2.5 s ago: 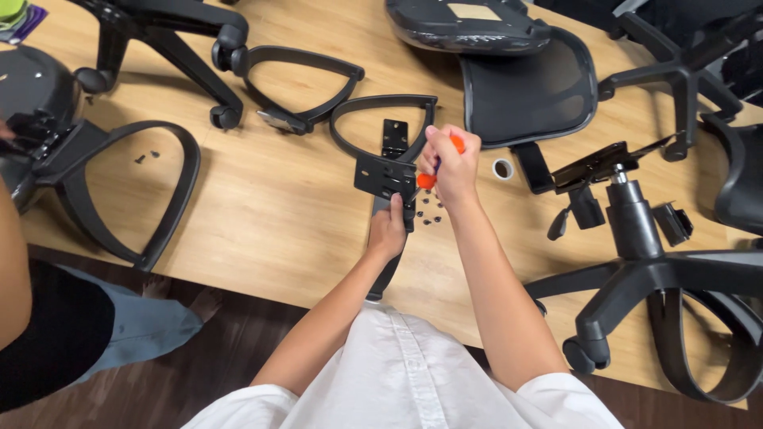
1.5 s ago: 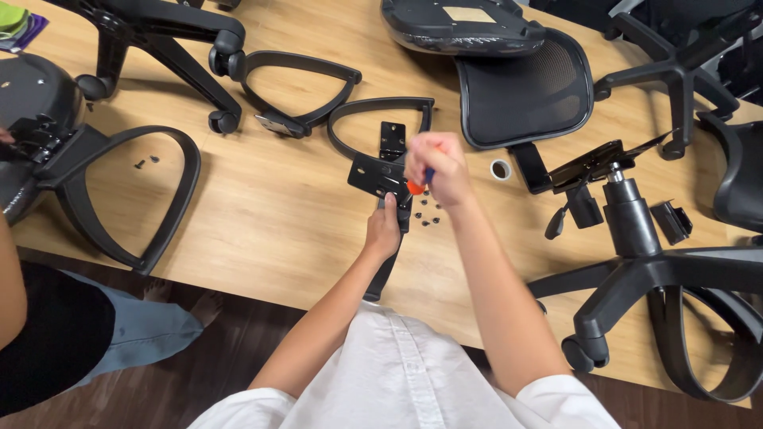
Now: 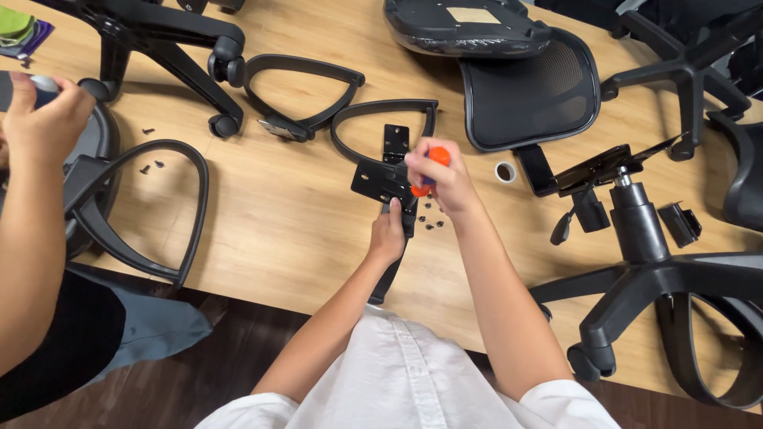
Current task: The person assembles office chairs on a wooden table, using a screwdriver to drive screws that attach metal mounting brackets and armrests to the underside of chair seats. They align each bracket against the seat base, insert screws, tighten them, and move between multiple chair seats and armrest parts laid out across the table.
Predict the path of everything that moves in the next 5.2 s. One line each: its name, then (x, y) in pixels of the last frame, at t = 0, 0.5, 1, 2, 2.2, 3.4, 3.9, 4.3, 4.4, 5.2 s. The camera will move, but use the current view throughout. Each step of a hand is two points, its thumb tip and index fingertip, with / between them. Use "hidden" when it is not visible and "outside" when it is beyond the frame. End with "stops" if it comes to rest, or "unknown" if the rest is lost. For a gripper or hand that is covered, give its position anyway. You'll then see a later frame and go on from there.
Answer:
left hand: (395, 198)/(408, 225) (398, 198)/(408, 227) (398, 197)/(408, 226) (397, 198)/(410, 225) (399, 197)/(409, 227) (396, 198)/(400, 192) (397, 198)/(403, 199) stops
right hand: (417, 148)/(426, 159) (407, 142)/(417, 156) (421, 126)/(428, 141) (429, 131)/(438, 150) (416, 133)/(422, 146) (422, 141)/(431, 137) (418, 142)/(445, 132) (426, 149)/(430, 118) (431, 148)/(430, 117) (423, 152)/(432, 126)

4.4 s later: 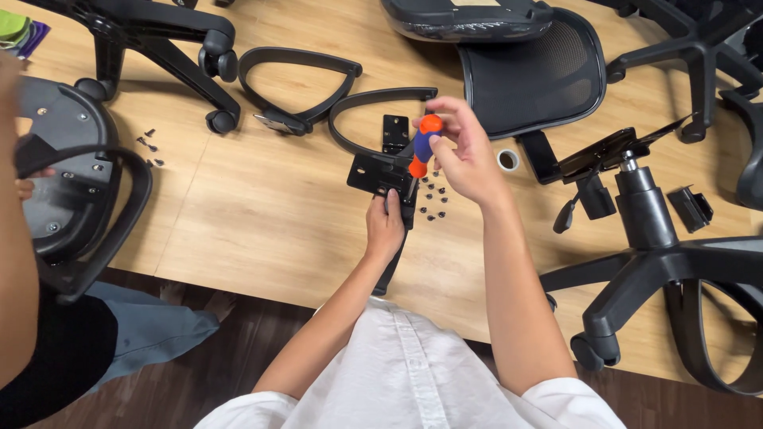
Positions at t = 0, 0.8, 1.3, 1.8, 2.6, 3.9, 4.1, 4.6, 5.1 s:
orange and blue screwdriver: (421, 158) (425, 161) (429, 162) (428, 159) (432, 162) (436, 159) (441, 156) (426, 186) (421, 191)
right hand: (427, 140)/(426, 108) (420, 144)/(427, 117) (439, 139)/(435, 117) (433, 145)/(434, 110) (415, 159)/(435, 124) (420, 150)/(435, 133) (432, 142)/(444, 129) (409, 208)/(417, 191) (413, 208)/(410, 193)

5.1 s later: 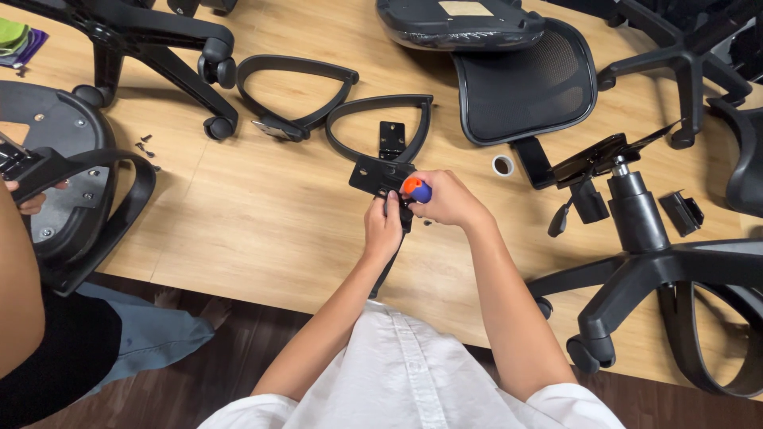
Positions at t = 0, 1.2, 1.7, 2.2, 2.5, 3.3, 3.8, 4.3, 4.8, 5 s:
orange and blue screwdriver: (418, 192) (422, 191) (470, 204) (474, 223) (464, 207) (417, 158) (447, 149) (434, 156) (441, 166) (454, 168)
black metal mounting bracket: (381, 178) (382, 176) (384, 173) (391, 160) (391, 155) (385, 156) (401, 107) (402, 107) (386, 94) (386, 94)
black loop armrest: (395, 243) (393, 243) (392, 241) (394, 232) (395, 230) (396, 227) (367, 210) (356, 189) (390, 94) (400, 74)
left hand: (392, 193)/(399, 195) (391, 193)/(399, 194) (390, 192)/(395, 196) (390, 187)/(393, 195) (389, 187)/(393, 195) (390, 190)/(395, 199) (373, 184)/(361, 166) (376, 178)/(366, 162) (380, 156)/(397, 108) (383, 141)/(406, 101)
right hand: (410, 209)/(407, 194) (404, 207)/(409, 192) (448, 186)/(453, 180) (454, 213)/(462, 208) (452, 212)/(461, 207) (398, 160)/(399, 157) (423, 124)/(427, 126) (415, 136)/(419, 136) (426, 141)/(424, 144) (443, 145)/(441, 143)

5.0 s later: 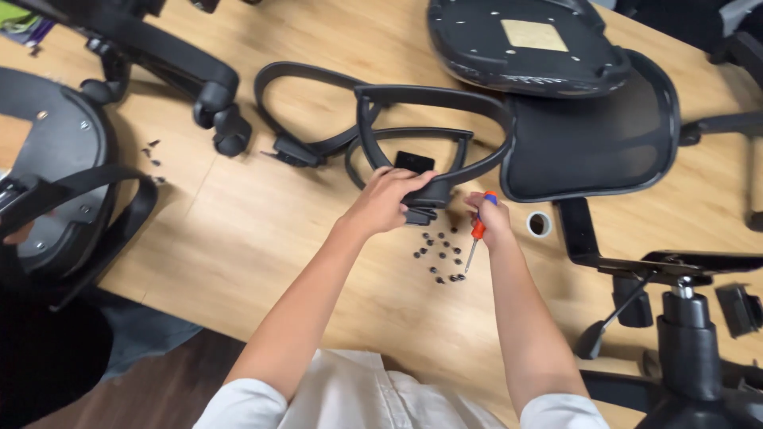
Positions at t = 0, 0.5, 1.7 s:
orange and blue screwdriver: (480, 226) (484, 239) (496, 244)
black loop armrest: (434, 141) (408, 157) (417, 159)
left hand: (401, 211)/(435, 174) (394, 223)/(423, 194) (405, 221)/(420, 190)
right hand: (473, 200)/(472, 195) (475, 211)/(476, 204) (486, 216)/(487, 210)

